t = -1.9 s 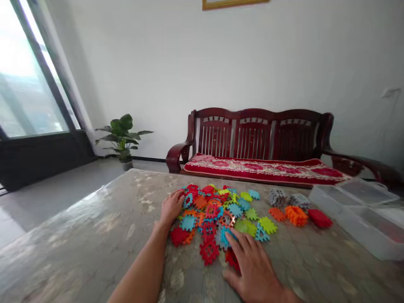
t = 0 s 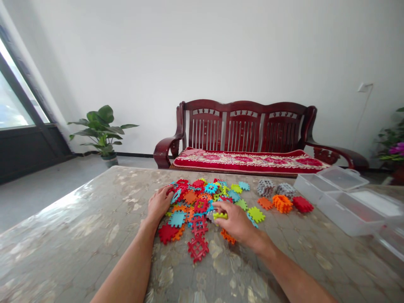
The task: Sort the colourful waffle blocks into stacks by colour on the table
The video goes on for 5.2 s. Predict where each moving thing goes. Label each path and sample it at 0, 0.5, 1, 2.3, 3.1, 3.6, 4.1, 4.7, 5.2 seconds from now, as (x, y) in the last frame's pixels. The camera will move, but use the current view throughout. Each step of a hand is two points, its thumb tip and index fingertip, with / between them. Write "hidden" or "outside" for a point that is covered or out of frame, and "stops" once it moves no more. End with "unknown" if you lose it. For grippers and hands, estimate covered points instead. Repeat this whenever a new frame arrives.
lime green window waffle block: (220, 215) (216, 200) stops
red window waffle block: (198, 247) (196, 249) (199, 238) (212, 227) stops
orange waffle block: (229, 237) (229, 237) (229, 237) (228, 230) (222, 225) (226, 224) (226, 224) (225, 221) (245, 209)
right hand: (218, 219)/(210, 205) (198, 244)/(196, 217) (194, 254)/(189, 223) (230, 238)/(223, 223) (225, 235)/(221, 215) (231, 216)/(225, 209) (236, 212)/(230, 203) (229, 226)/(226, 217) (256, 214)/(242, 200)

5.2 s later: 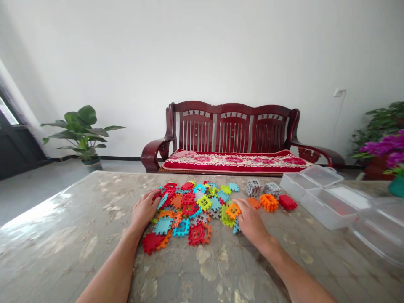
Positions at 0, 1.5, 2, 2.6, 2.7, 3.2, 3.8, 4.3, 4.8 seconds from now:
orange waffle block: (234, 210) (268, 198) stops
orange open-frame waffle block: (207, 233) (207, 233) (207, 233) (207, 233) (207, 233) (207, 233) (207, 233) (207, 230) (231, 205)
right hand: (244, 215)/(230, 202) (267, 197)/(270, 192) (253, 205)/(246, 202) (252, 206)/(245, 200) (251, 206)/(243, 201) (246, 211)/(240, 208) (221, 222)/(215, 217) (213, 227)/(208, 214) (236, 201)/(233, 198)

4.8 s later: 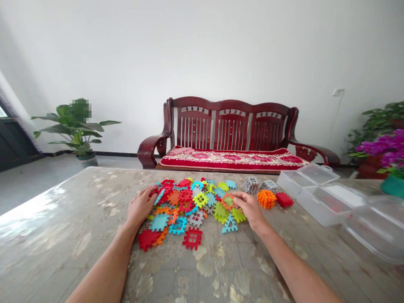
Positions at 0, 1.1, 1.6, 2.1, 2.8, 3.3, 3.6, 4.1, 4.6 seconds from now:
orange open-frame waffle block: (228, 202) (235, 197) (245, 198) (244, 198) (245, 199) (245, 199) (245, 199) (245, 199) hidden
orange window waffle block: (173, 214) (173, 214) (173, 214) (173, 214) (173, 214) (173, 214) (174, 217) (180, 205) (226, 197)
right hand: (233, 198)/(230, 195) (236, 203)/(234, 188) (253, 203)/(245, 189) (247, 204)/(241, 189) (216, 217)/(212, 216) (186, 221)/(182, 219) (177, 223)/(169, 217) (187, 202)/(182, 202) (232, 194)/(228, 191)

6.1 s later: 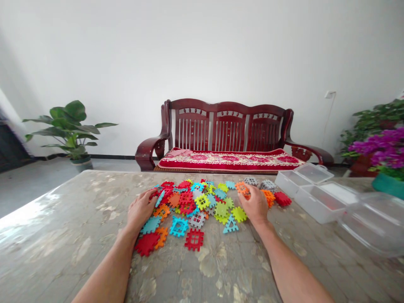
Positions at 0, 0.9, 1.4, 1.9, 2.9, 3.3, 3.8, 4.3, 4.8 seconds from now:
orange window waffle block: (243, 189) (245, 197) stops
orange window waffle block: (162, 211) (162, 211) (162, 211) (162, 211) (162, 211) (162, 211) (161, 214) (158, 213) (211, 194)
right hand: (241, 193)/(244, 184) (245, 200)/(249, 193) (244, 201)/(250, 196) (245, 201)/(250, 197) (239, 198)/(238, 194) (204, 216)/(198, 209) (164, 230)/(167, 224) (165, 230)/(163, 220) (219, 198)/(213, 198)

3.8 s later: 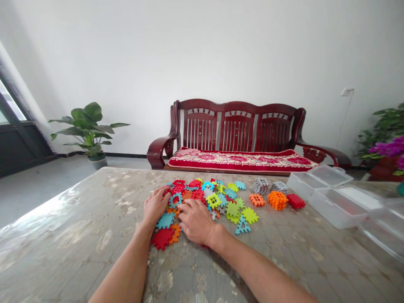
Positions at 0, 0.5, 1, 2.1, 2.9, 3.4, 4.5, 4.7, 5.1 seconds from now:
orange window waffle block: (175, 210) (173, 209) (222, 194) (226, 194) (226, 197) (226, 193) (245, 207) (248, 205) (245, 208)
right hand: (178, 226)/(180, 221) (180, 226)/(177, 217) (231, 197)/(224, 197) (227, 201)/(229, 191) (226, 201)/(231, 187) (227, 200)/(231, 186) (247, 214)/(249, 200) stops

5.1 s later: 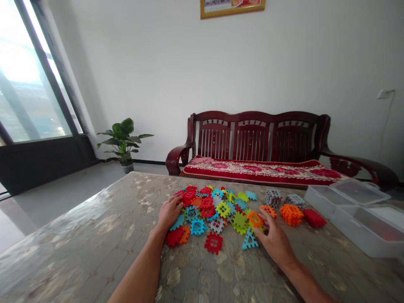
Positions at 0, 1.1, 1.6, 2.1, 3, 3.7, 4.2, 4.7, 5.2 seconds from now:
orange window waffle block: (255, 220) (264, 215) (282, 207) (293, 210) stops
left hand: (181, 203)/(183, 198) (181, 202)/(182, 198) (181, 202)/(182, 197) (181, 202)/(182, 197) (181, 201)/(182, 197) (181, 202)/(182, 198) (182, 201)/(183, 195) (195, 206)/(193, 198) (194, 206)/(193, 200)
right hand: (255, 226)/(259, 210) (265, 224)/(268, 208) (280, 213)/(286, 204) (293, 210)/(300, 203) (287, 211)/(300, 202) (289, 213)/(299, 203) (268, 216)/(263, 205) (255, 224)/(248, 219) (254, 224)/(248, 222)

